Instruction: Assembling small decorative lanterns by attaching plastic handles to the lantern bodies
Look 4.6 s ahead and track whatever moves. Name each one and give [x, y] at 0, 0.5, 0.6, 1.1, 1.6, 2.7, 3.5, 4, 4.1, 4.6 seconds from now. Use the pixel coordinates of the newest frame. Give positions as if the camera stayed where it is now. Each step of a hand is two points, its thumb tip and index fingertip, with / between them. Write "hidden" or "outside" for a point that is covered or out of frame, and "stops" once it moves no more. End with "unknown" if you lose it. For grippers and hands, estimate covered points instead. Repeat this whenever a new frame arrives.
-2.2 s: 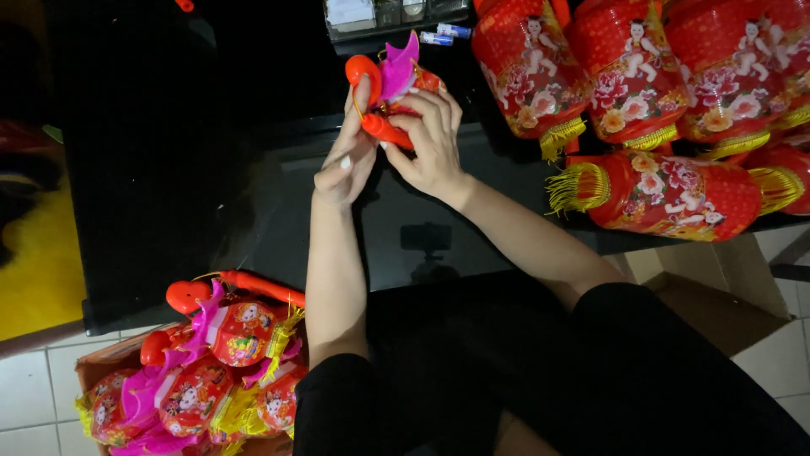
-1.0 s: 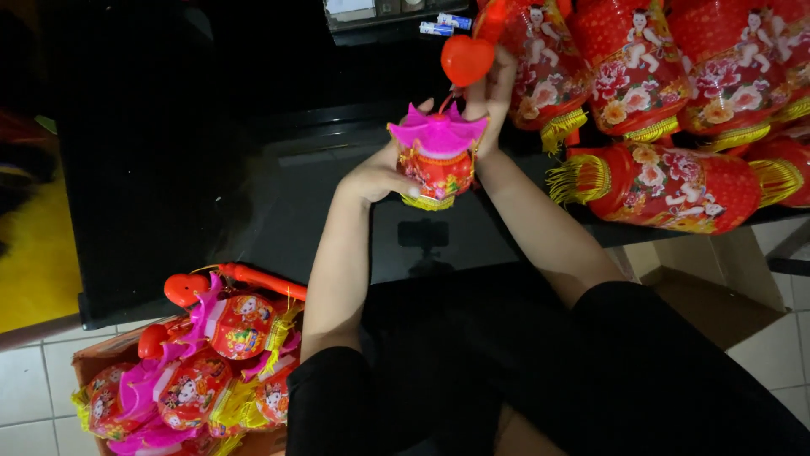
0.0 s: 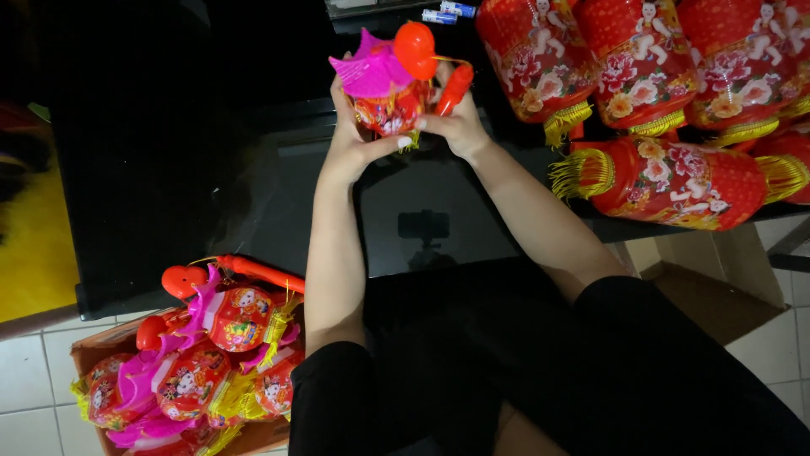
small red lantern with pink roof: [386, 96] [391, 86] [394, 90] [388, 88] [298, 125] [250, 126] stops
red plastic handle tube: [452, 92] [460, 97] [466, 98] [462, 84] [418, 79] [427, 106] [429, 115] [423, 113] [411, 103] [410, 86]
left hand: [407, 139]/[358, 66] [389, 119]/[361, 56] [392, 117]/[363, 56] [413, 132]/[378, 71] [293, 106]/[291, 113] [408, 86]/[416, 74] [410, 105]/[409, 82] [388, 98]/[388, 76] [382, 92]/[381, 71] [371, 79]/[368, 65]
right hand: [410, 122]/[417, 68] [411, 118]/[414, 91] [414, 119]/[422, 84] [415, 116]/[419, 99] [426, 70]/[408, 74] [427, 101]/[420, 103] [424, 109]/[419, 115] [426, 106]/[421, 127] [426, 107]/[421, 121] [443, 83]/[435, 96]

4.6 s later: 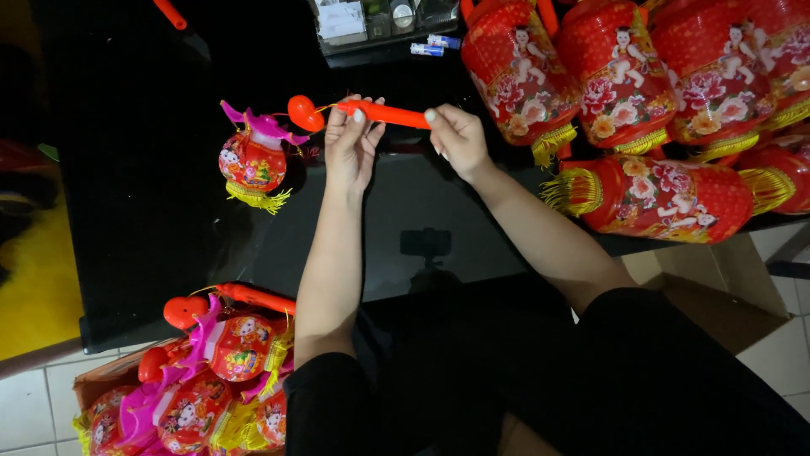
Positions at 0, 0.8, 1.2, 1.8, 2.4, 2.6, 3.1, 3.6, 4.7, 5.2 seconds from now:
red plastic handle tube: [400, 117] [409, 113] [414, 111] [411, 114] [412, 118] [412, 121] [410, 112] [379, 121] stops
left hand: [362, 112]/[359, 99] [370, 113]/[367, 100] [369, 111]/[365, 101] [366, 110]/[363, 100] [363, 107]/[360, 104] [364, 107]/[361, 106] [370, 108]/[372, 111] [381, 113]/[368, 116] [383, 116]/[373, 120] [383, 117]/[374, 121]
right hand: [431, 113]/[424, 125] [439, 104]/[432, 93] [431, 111]/[433, 95] [424, 119]/[429, 101] [425, 123]/[424, 107] [427, 120]/[421, 110] [419, 124]/[425, 117] [397, 76]/[398, 42] [413, 107]/[406, 81] [414, 104]/[405, 85]

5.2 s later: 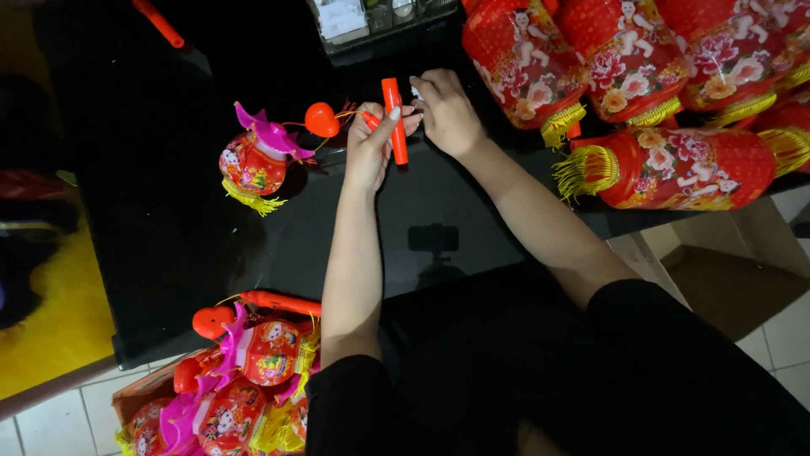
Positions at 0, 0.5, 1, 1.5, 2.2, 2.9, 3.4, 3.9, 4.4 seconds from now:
red plastic handle tube: [395, 122] [399, 123] [408, 125] [413, 132] [410, 133] [398, 123] [400, 129] [412, 129] [381, 107]
blue and white battery: hidden hidden hidden hidden hidden hidden [421, 87] [443, 90] [360, 81]
left hand: [394, 113]/[385, 118] [401, 115]/[388, 121] [412, 124]/[395, 124] [420, 134]/[398, 130] [417, 131]/[396, 130] [402, 120]/[386, 124] [407, 123]/[387, 126] [418, 133]/[391, 130] [382, 106]/[371, 113]
right hand: [422, 98]/[412, 79] [423, 91]/[414, 78] [433, 74]/[438, 65] [441, 71]/[441, 63] [426, 88]/[422, 90] [423, 95]/[418, 79] [426, 80]/[415, 79] [428, 97]/[423, 96] [389, 129]/[389, 82]

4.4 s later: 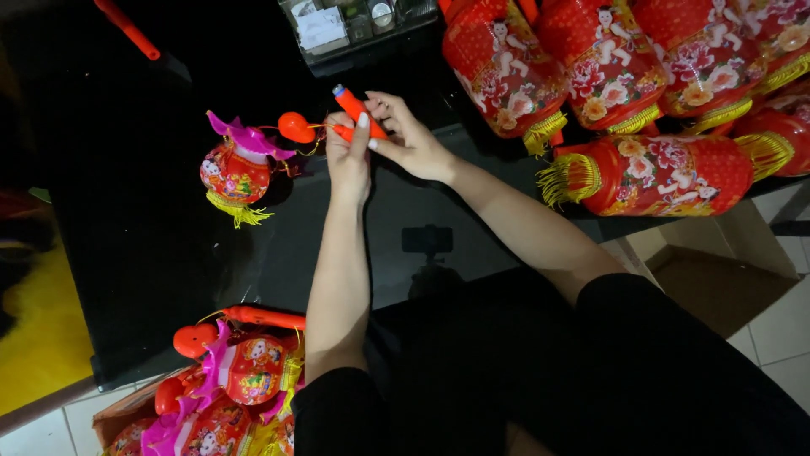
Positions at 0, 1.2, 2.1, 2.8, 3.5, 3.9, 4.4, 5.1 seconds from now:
small red lantern with pink roof: [235, 172] [235, 172] [235, 172] [235, 172] [235, 172] [235, 172] [235, 172] [410, 144]
red plastic handle tube: [362, 118] [372, 134] [372, 126] [381, 125] [381, 132] [381, 140] [399, 155] [453, 153]
left hand: [362, 117]/[352, 124] [323, 114]/[328, 110] [347, 115]/[343, 105] [356, 116]/[348, 101] [364, 123]/[354, 122] [368, 130]/[362, 114] [370, 145]/[376, 119] [312, 137]/[340, 94]
right hand: [371, 140]/[369, 93] [374, 140]/[368, 123] [379, 130]/[371, 125] [379, 135]/[382, 115] [380, 137]/[381, 130] [378, 159]/[374, 135] [389, 145]/[377, 153] [468, 159]/[443, 172]

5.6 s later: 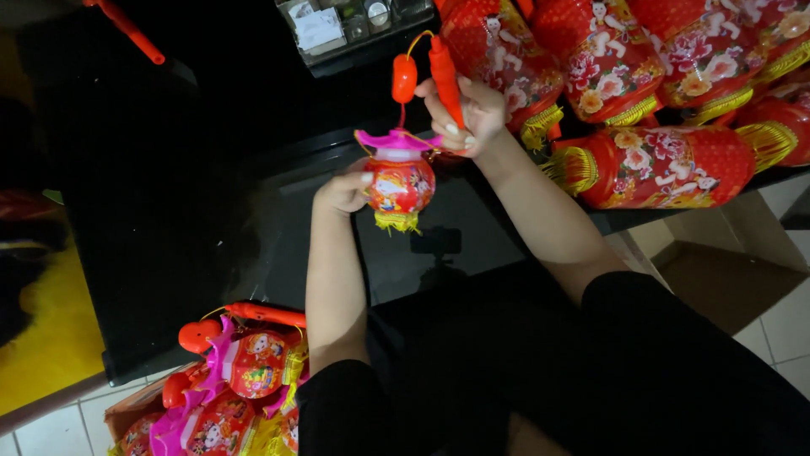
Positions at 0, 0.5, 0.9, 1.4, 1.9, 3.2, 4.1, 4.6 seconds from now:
small red lantern with pink roof: [399, 181] [342, 159] [351, 149] [358, 170] [353, 165] [377, 154] [386, 163] [346, 155]
red plastic handle tube: [448, 91] [416, 118] [414, 112] [420, 150] [416, 149] [427, 154] [437, 141] [427, 145]
left hand: [371, 181]/[408, 159] [339, 177]/[378, 144] [338, 198]/[368, 161] [323, 237]/[344, 195] [338, 214]/[349, 168] [371, 178]/[341, 141] [375, 168]/[386, 140] [346, 157]/[324, 158]
right hand: [460, 83]/[421, 94] [424, 97]/[404, 126] [419, 93]/[399, 118] [414, 122]/[395, 146] [414, 129]/[388, 138] [415, 147]/[402, 139] [430, 114]/[409, 110] [411, 118]/[402, 127]

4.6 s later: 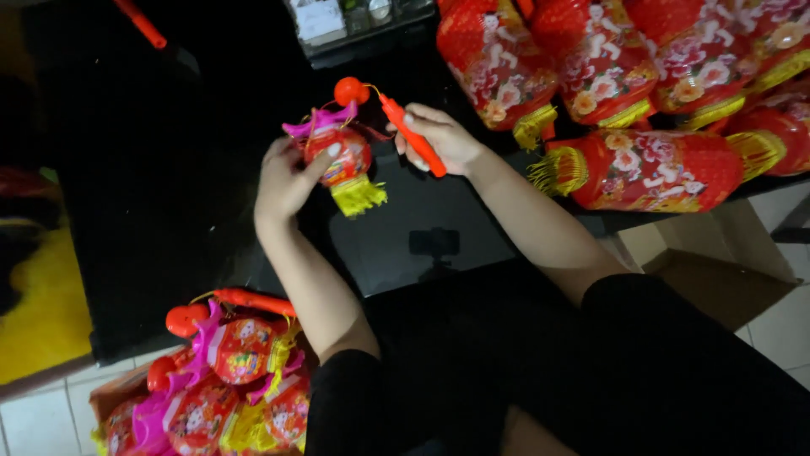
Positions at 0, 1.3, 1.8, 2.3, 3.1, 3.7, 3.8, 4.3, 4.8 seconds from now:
small red lantern with pink roof: [337, 152] [251, 120] stops
red plastic handle tube: [420, 146] [401, 132] [403, 124] [412, 121] [393, 133] [380, 167] [394, 163] [432, 118] [409, 152]
blue and white battery: hidden hidden hidden hidden hidden [354, 159] [357, 165] [385, 173] [389, 150]
blue and white battery: hidden hidden hidden hidden hidden [345, 137] [351, 139] [386, 153] [380, 146]
left hand: [338, 154]/[318, 155] [365, 128]/[362, 108] [361, 128]/[358, 111] [370, 127]/[365, 113] [349, 120]/[366, 121] [323, 121]/[343, 122] [332, 121]/[351, 123] [375, 127]/[392, 131] [362, 126]/[373, 123]
right hand: [405, 118]/[395, 127] [406, 133]/[398, 109] [410, 129]/[414, 117] [418, 116]/[419, 106] [403, 136]/[402, 126] [395, 175]/[390, 167] [399, 172]/[401, 151] [450, 107]/[466, 75] [386, 161]/[396, 111]

